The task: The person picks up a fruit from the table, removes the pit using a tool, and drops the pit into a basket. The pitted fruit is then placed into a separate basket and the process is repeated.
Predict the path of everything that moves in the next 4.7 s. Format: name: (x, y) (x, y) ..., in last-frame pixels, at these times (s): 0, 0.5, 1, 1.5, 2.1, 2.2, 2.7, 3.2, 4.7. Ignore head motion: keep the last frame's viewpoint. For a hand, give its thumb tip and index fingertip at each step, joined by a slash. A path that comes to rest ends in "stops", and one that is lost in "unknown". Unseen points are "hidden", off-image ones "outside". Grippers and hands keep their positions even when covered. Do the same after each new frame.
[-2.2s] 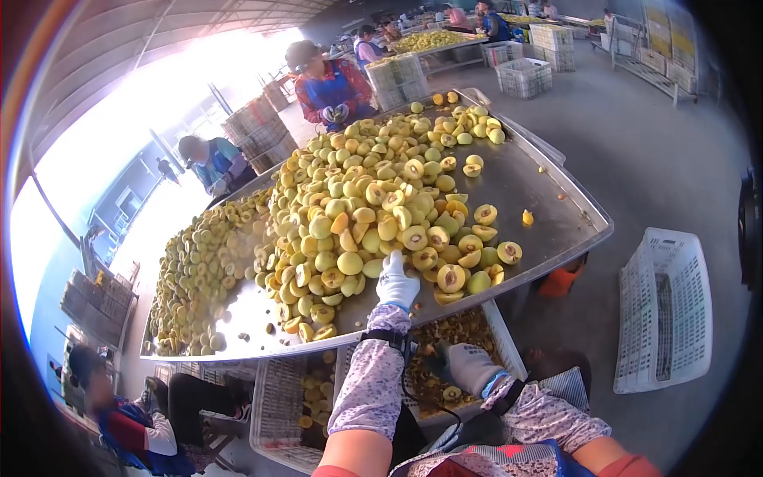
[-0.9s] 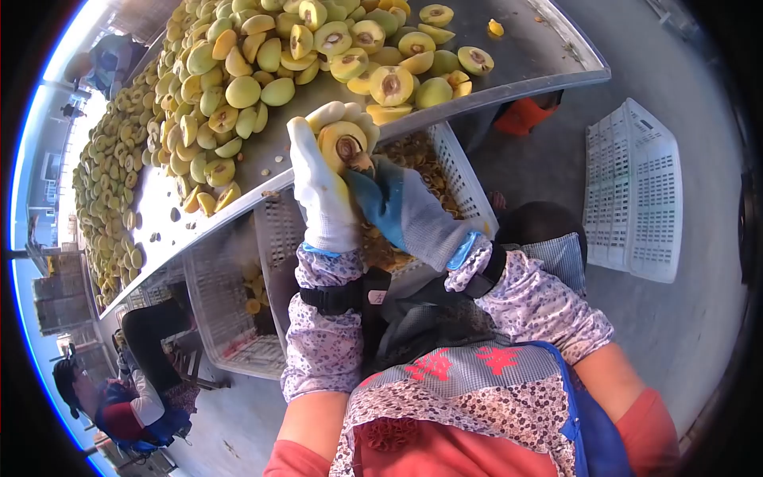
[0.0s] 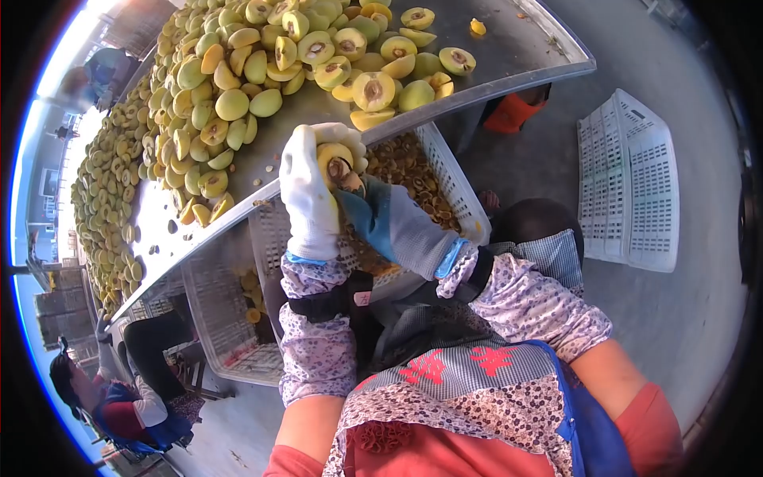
metal pitting tool: (349, 181) (352, 177) (344, 175) (349, 185) (328, 194) (331, 202) (367, 227) (376, 176) (350, 166)
yellow-green peach half: (335, 163) (331, 162) (333, 165) (330, 171) (332, 178) (336, 184) (226, 226) hidden hidden
yellow-green peach half: (373, 91) (373, 91) (373, 91) (373, 91) (373, 91) (373, 91) (373, 91) (374, 86) (335, 155)
left hand: (303, 131)/(333, 128) (289, 136)/(319, 125) (303, 137)/(322, 130) (306, 137)/(342, 128) (305, 135)/(335, 128) (326, 140)/(353, 141) (199, 202)/(206, 189) (379, 82)/(350, 65) (301, 131)/(333, 116)
right hand: (342, 197)/(351, 201) (337, 193)/(337, 206) (339, 186)/(344, 238) (336, 198)/(344, 212) (333, 200)/(355, 254) (331, 209)/(363, 251) (364, 241)/(378, 233) (384, 195)/(396, 188) (336, 190)/(354, 183)

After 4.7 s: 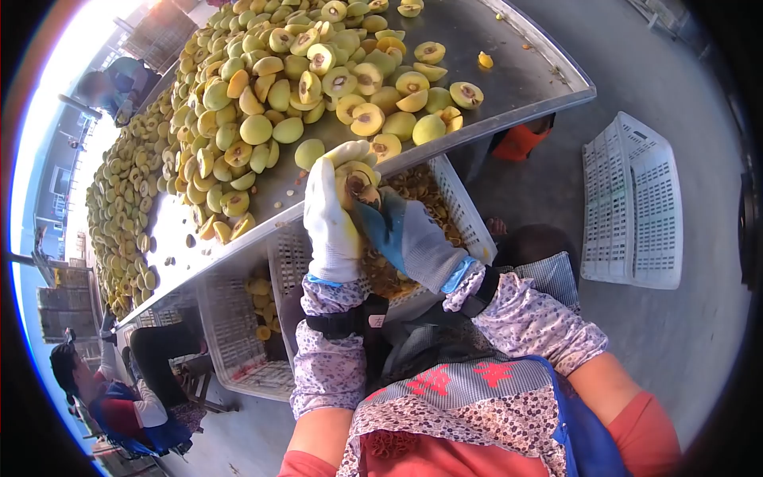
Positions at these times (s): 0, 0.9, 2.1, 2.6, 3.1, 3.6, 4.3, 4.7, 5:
metal pitting tool: (368, 194) (370, 206) (377, 206) (366, 200) (359, 194) (375, 175) (385, 168) (362, 196) (359, 201)
yellow-green peach half: (310, 154) (310, 154) (306, 152) (308, 157) (322, 177) (355, 186) (348, 195) (334, 192) (336, 196)
left hand: (326, 161)/(355, 148) (333, 162)/(365, 157) (318, 149)/(300, 131) (280, 144)/(298, 127) (297, 161)/(328, 146) (333, 167)/(344, 145) (364, 189)/(348, 164) (304, 169)/(324, 162) (308, 176)/(315, 154)
right hand: (355, 215)/(371, 210) (361, 210)/(364, 246) (381, 222)/(397, 214) (364, 218)/(375, 228) (351, 208)/(361, 241) (363, 195)/(362, 200) (370, 190)/(380, 178) (355, 214)/(369, 208) (347, 215)/(350, 224)

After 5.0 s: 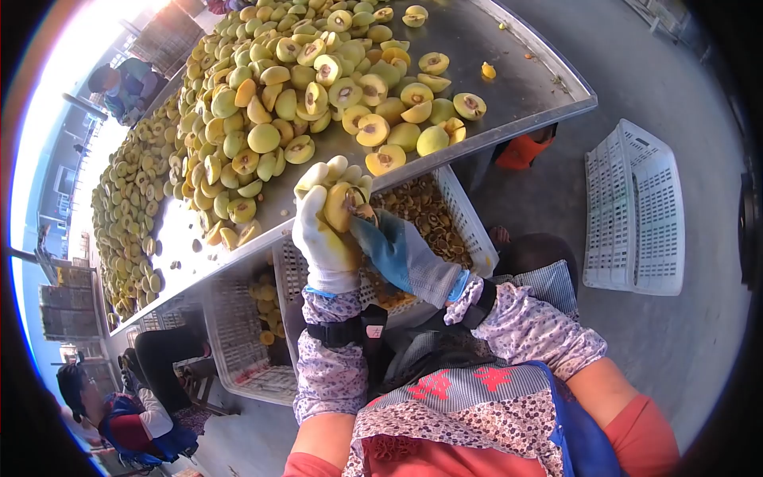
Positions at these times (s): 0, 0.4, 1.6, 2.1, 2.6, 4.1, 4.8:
metal pitting tool: (364, 211) (363, 214) (352, 226) (352, 240) (369, 237) (362, 207) (359, 220)
yellow-green peach half: (342, 206) (342, 209) (352, 210) (353, 224) (250, 251) hidden hidden
yellow-green peach half: (385, 160) (385, 160) (385, 160) (385, 160) (385, 160) (346, 193) (358, 203)
left hand: (314, 186)/(322, 165) (308, 180)/(323, 163) (325, 171)/(352, 177) (324, 176)/(357, 178) (225, 227)/(227, 215) (322, 172)/(337, 160) (335, 174)/(365, 182)
right hand: (352, 224)/(355, 233) (352, 222)/(357, 252) (348, 234)/(367, 273) (352, 247)/(367, 288) (360, 238)/(366, 283) (353, 219)/(357, 219) (348, 224)/(365, 268)

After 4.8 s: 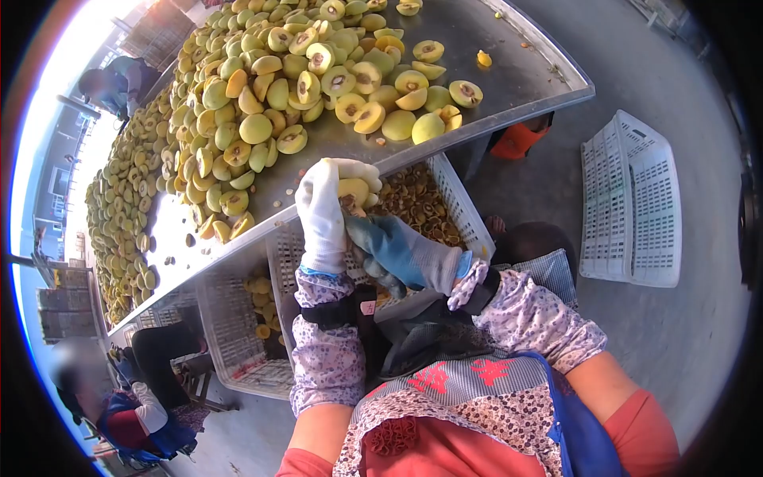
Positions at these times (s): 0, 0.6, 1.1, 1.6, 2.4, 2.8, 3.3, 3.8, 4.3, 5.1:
metal pitting tool: (353, 209) (372, 225) (390, 173) (394, 160) (360, 187) (363, 191) (362, 207) (364, 195) (364, 198) (360, 207)
yellow-green peach half: (352, 192) (237, 243) hidden hidden hidden hidden hidden hidden hidden hidden
yellow-green peach half: (368, 118) (368, 118) (372, 111) (372, 124) (339, 173) (349, 176) (356, 189) (344, 180) (349, 183) (350, 192)
left hand: (327, 162)/(358, 171) (220, 225)/(220, 215) (384, 108)/(355, 104) (373, 124)/(360, 111) (296, 149)/(337, 136) (314, 152)/(348, 143) (338, 160)/(363, 161) (306, 159)/(346, 145) (303, 165)/(351, 158) (316, 159)/(354, 158)
right hand: (342, 214)/(359, 258) (371, 241)/(389, 237) (379, 194)/(387, 191) (380, 186)/(384, 177) (352, 200)/(355, 203) (351, 207)/(361, 201) (351, 222)/(357, 218) (354, 210)/(361, 211) (361, 217)/(373, 207) (347, 223)/(356, 228)

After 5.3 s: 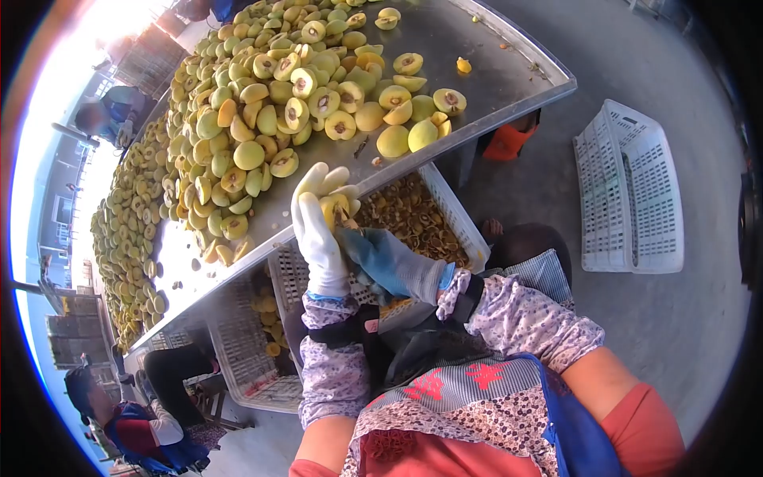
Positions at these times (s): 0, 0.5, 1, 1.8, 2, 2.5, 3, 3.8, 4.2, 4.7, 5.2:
metal pitting tool: (346, 223) (335, 239) (335, 237) (339, 244) (336, 249) (333, 248) (368, 245) (351, 237) (356, 190) (349, 204) (346, 215)
yellow-green peach half: (335, 211) (333, 224) (337, 223) (342, 228) (341, 232) (304, 232) (306, 225) hidden hidden hidden hidden
yellow-green peach half: (284, 163) (284, 163) (284, 163) (284, 163) (284, 163) (284, 163) (284, 163) (288, 155) (318, 179) (324, 193) (332, 205)
left hand: (297, 195)/(318, 169) (304, 193)/(324, 185) (304, 189)/(338, 186) (315, 190)/(350, 193) (315, 191)/(350, 197) (262, 208)/(289, 188) (291, 201)/(304, 186) (304, 152)/(291, 145) (312, 174)/(306, 152) (288, 178)/(318, 160) (299, 186)/(323, 174)
right hand: (335, 231)/(343, 252) (333, 246)/(348, 283) (335, 243)/(352, 284) (338, 248)/(356, 289) (333, 260)/(360, 293) (338, 256)/(347, 286) (368, 256)/(382, 245) (354, 255)/(364, 240) (348, 214)/(349, 210) (341, 219)/(353, 215) (336, 229)/(348, 236)

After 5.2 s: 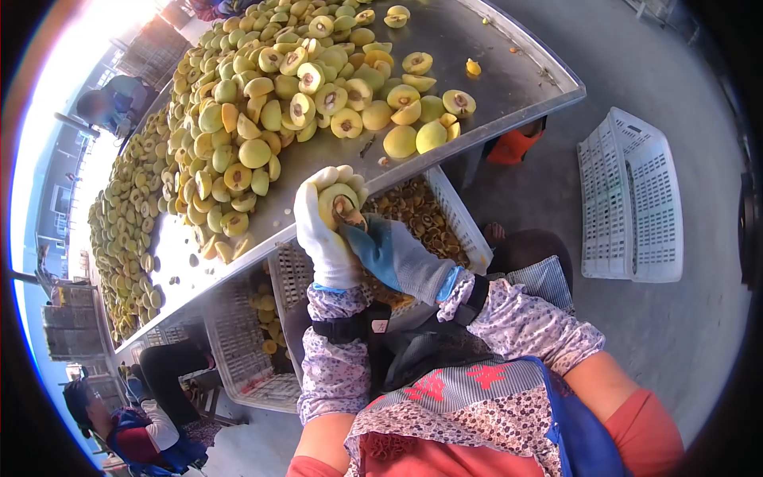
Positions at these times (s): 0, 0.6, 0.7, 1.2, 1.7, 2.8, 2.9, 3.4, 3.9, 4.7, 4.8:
metal pitting tool: (352, 216) (341, 240) (340, 239) (339, 243) (367, 244) (370, 207) (368, 199) (355, 208) (360, 214) (343, 228) (340, 227)
yellow-green peach half: (339, 205) (347, 220) (347, 218) (338, 225) (218, 254) hidden hidden hidden hidden hidden hidden
yellow-green peach half: (401, 142) (401, 142) (401, 142) (401, 142) (401, 142) (331, 155) (329, 172) (339, 194) (354, 201) (341, 214) (340, 213)
left hand: (305, 185)/(330, 173) (333, 184)/(361, 205) (331, 183)/(362, 201) (306, 187)/(343, 204) (220, 249)/(217, 245) (348, 169)/(337, 142) (345, 177)/(328, 150) (306, 178)/(325, 164) (325, 180)/(342, 171) (312, 184)/(333, 170) (307, 182)/(331, 173)
right hand: (342, 230)/(353, 237) (338, 245)/(366, 282) (339, 245)/(366, 280) (339, 257)/(365, 296) (381, 260)/(386, 250) (369, 230)/(383, 221) (358, 217)/(365, 212) (346, 222)/(351, 226) (353, 228)/(368, 229) (345, 231)/(357, 277) (346, 232)/(359, 280)

